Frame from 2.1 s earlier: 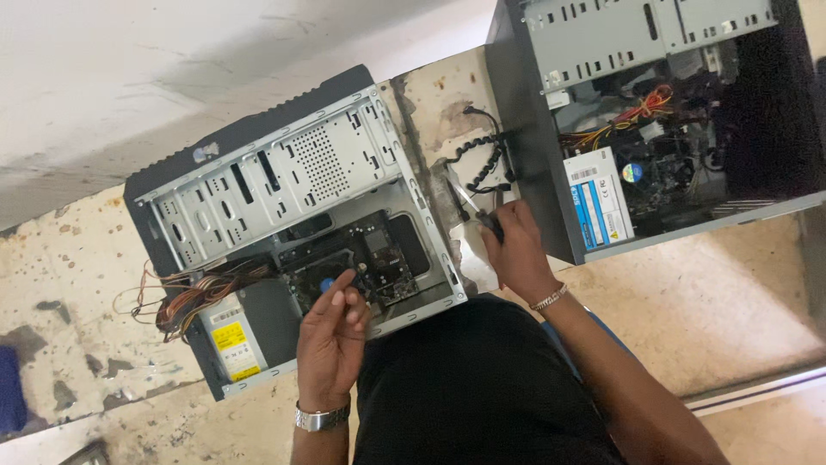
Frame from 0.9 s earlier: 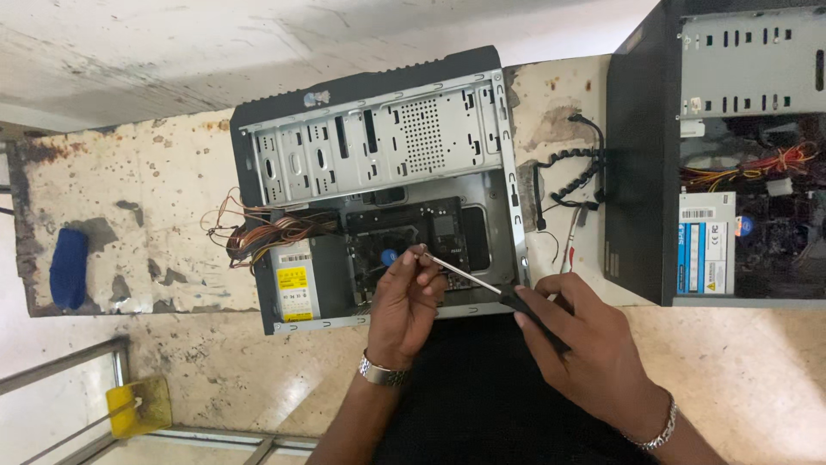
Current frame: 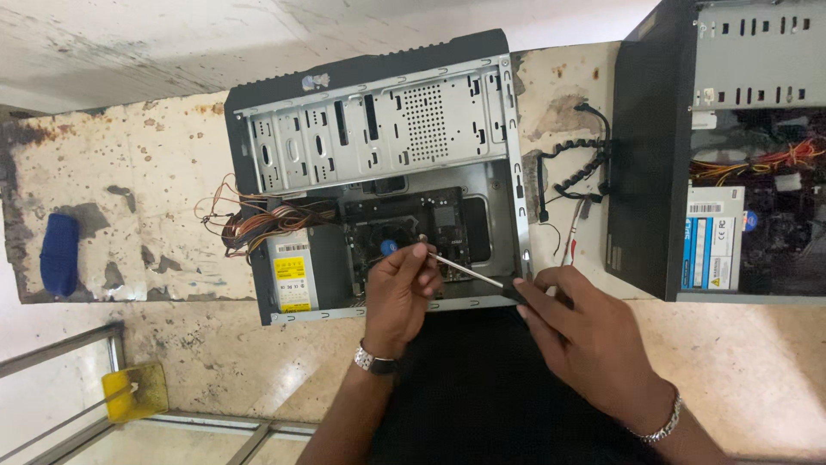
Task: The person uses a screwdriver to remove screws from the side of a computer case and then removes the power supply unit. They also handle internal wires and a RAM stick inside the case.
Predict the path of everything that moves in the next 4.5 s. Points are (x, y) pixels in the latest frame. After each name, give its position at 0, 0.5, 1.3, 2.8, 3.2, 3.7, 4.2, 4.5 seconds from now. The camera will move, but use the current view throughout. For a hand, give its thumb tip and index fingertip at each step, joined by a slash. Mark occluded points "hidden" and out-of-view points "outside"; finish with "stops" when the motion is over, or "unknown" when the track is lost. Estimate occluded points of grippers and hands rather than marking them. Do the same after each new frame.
black-handled screwdriver: (507, 288) (506, 288) (471, 274) (417, 271) (418, 265) (420, 274) hidden hidden
left hand: (424, 250)/(431, 252) (419, 255)/(435, 258) (318, 255)/(328, 273) (435, 289)/(436, 282) (430, 287)/(446, 274) (429, 287)/(444, 291) (427, 294)/(423, 300) (434, 296)/(442, 305)
right hand: (524, 308)/(519, 283) (529, 299)/(530, 297) (481, 286)/(489, 280) (406, 284)/(438, 284) (415, 292)/(428, 273) (411, 300)/(436, 264) (415, 309)/(429, 302) (437, 304)/(430, 307)

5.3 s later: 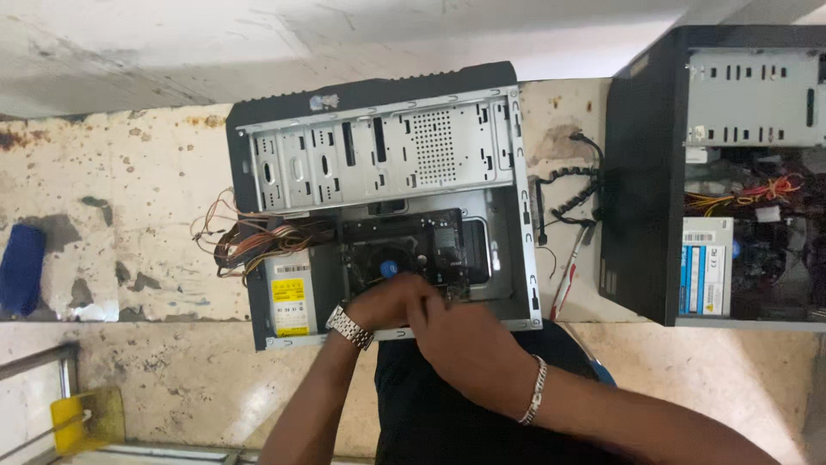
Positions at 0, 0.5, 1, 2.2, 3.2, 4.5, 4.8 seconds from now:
black-handled screwdriver: hidden hidden hidden (610, 354) (523, 319) (435, 349) (432, 347)
left hand: (433, 321)/(437, 324) (422, 315)/(426, 319) (431, 317)/(420, 324) (325, 288)/(331, 271) (400, 270)/(410, 256) (374, 281)/(384, 262) (375, 283)/(377, 272)
right hand: (435, 327)/(414, 299) (433, 329)/(423, 324) (440, 324)/(429, 331) (555, 415)/(561, 366) (513, 337)/(512, 324) (440, 373)/(442, 343) (437, 373)/(442, 343)

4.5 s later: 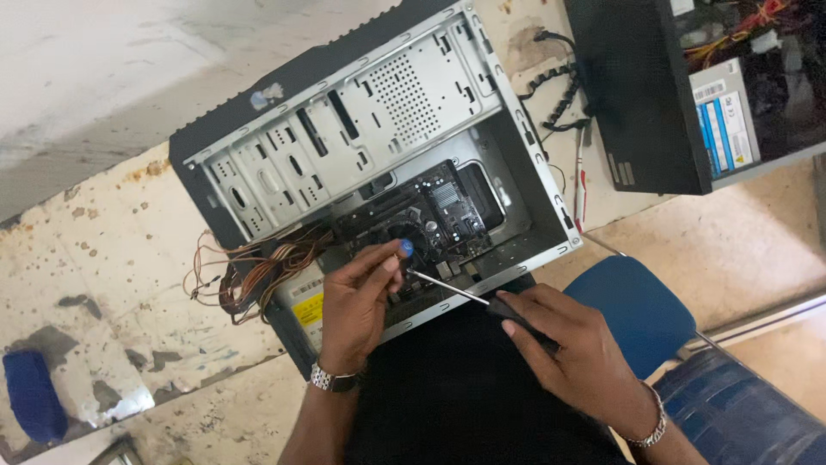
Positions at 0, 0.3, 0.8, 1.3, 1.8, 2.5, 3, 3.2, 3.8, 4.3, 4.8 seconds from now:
black-handled screwdriver: (492, 305) (490, 305) (476, 329) (484, 347) (510, 339) (574, 304) (569, 322) (557, 317) (514, 258) (476, 176) (559, 212)
small metal screw: (407, 270) (405, 266) (390, 281) (397, 298) (420, 300) hidden hidden hidden hidden hidden hidden
left hand: (397, 263)/(399, 240) (399, 265)/(397, 252) (390, 288)/(385, 278) (398, 305)/(399, 292) (418, 304)/(426, 294) (519, 322)/(494, 329) (521, 322)/(496, 335) (479, 317)/(468, 327) (435, 283)/(413, 231) (361, 279)/(354, 254) (433, 252)/(428, 242)
right hand: (507, 327)/(495, 297) (506, 328)/(498, 297) (490, 348)/(486, 326) (495, 364)/(490, 344) (536, 364)/(530, 343) (595, 303)/(588, 302) (587, 333)/(584, 328) (579, 338)/(578, 301) (538, 262)/(583, 238) (475, 173)/(500, 144) (577, 216)/(626, 198)

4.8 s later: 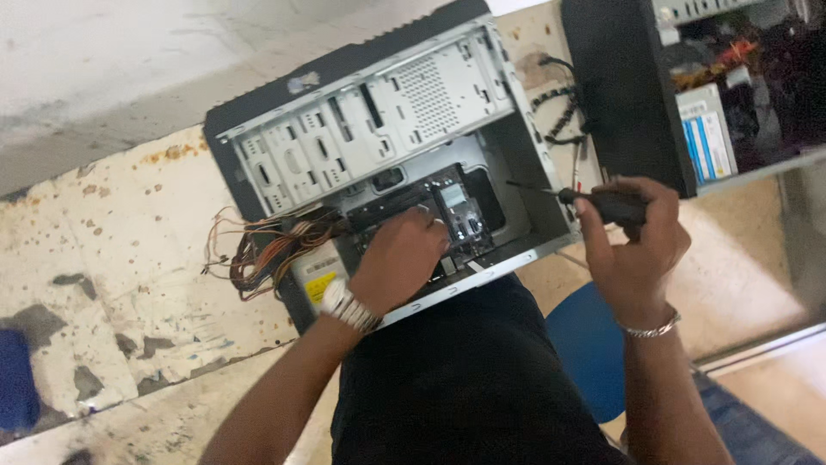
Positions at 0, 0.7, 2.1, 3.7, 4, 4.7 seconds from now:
black-handled screwdriver: (568, 195) (625, 244) (537, 284) (516, 299) (518, 298) (540, 211)
small metal screw: hidden hidden (410, 239) (427, 266) (429, 264) hidden
left hand: (443, 240)/(439, 231) (483, 174)/(479, 178) (411, 247)/(408, 240) (422, 265)/(421, 261) (425, 266)/(425, 262) (456, 179)/(449, 184)
right hand: (584, 199)/(628, 182) (639, 264)/(685, 259) (567, 314)/(598, 300) unknown

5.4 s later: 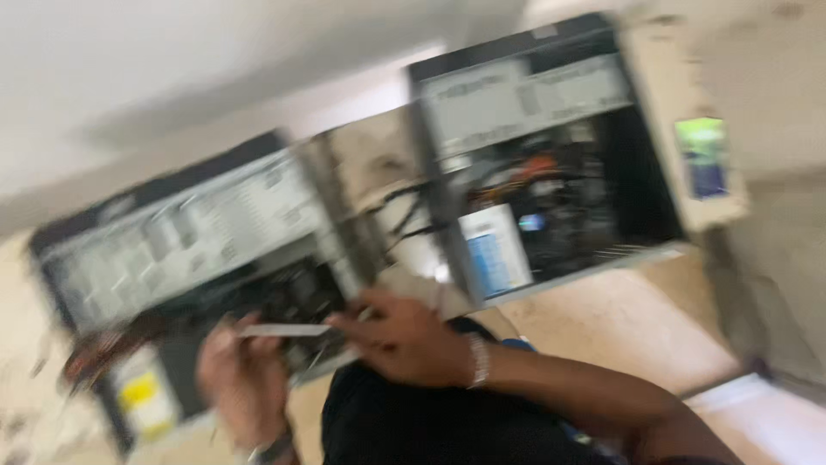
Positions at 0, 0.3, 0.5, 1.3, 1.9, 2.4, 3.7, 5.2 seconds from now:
black-handled screwdriver: (329, 329) (330, 340) (321, 355) (310, 320) (311, 326) (315, 327) (326, 336) hidden
small metal screw: hidden (259, 336) (239, 357) hidden hidden hidden hidden hidden
left hand: (236, 338)/(237, 336) (250, 339)/(254, 329) (238, 360)/(234, 348) (313, 325)/(313, 316) (347, 320)/(350, 322) (350, 317)/(345, 322) (316, 349)/(333, 346) (322, 350)/(329, 351)
right hand: (352, 344)/(328, 322) (348, 352)/(327, 332) (337, 365)/(333, 345) (308, 331)/(316, 302) (316, 333)/(316, 316) (319, 342)/(316, 327) (315, 349)/(344, 356) (305, 357)/(320, 363)

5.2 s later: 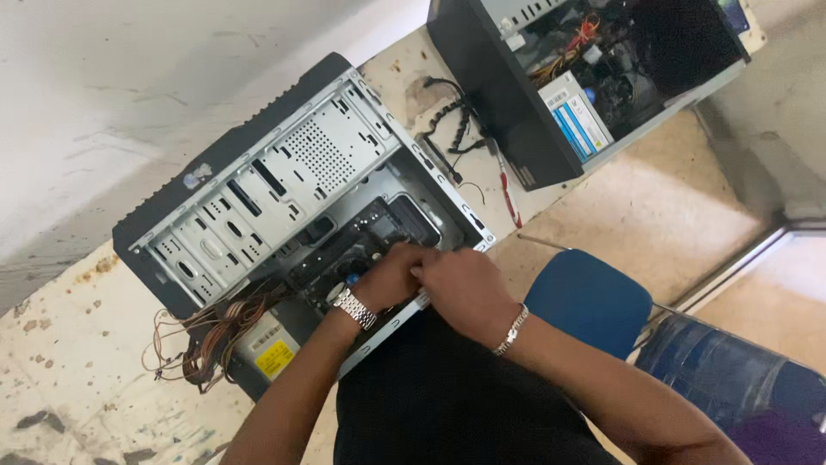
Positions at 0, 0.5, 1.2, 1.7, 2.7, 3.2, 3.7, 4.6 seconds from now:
black-handled screwdriver: hidden hidden hidden hidden hidden (449, 257) (488, 190) (469, 179)
thin red-handled tool: (505, 185) (505, 185) (505, 185) (505, 185) (505, 185) (505, 185) (505, 185) (525, 194)
left hand: (429, 279)/(438, 276) (421, 277)/(432, 284) (425, 277)/(432, 282) (423, 282)/(422, 288) (421, 275)/(422, 289) (429, 266)/(435, 262) (418, 324)/(420, 302) (254, 357)/(235, 349)
right hand: (428, 279)/(442, 282) (433, 275)/(444, 276) (436, 280)/(436, 274) (440, 278)/(446, 274) (432, 269)/(447, 288) (456, 267)/(475, 279) (501, 215)/(505, 210) (527, 212)/(533, 209)

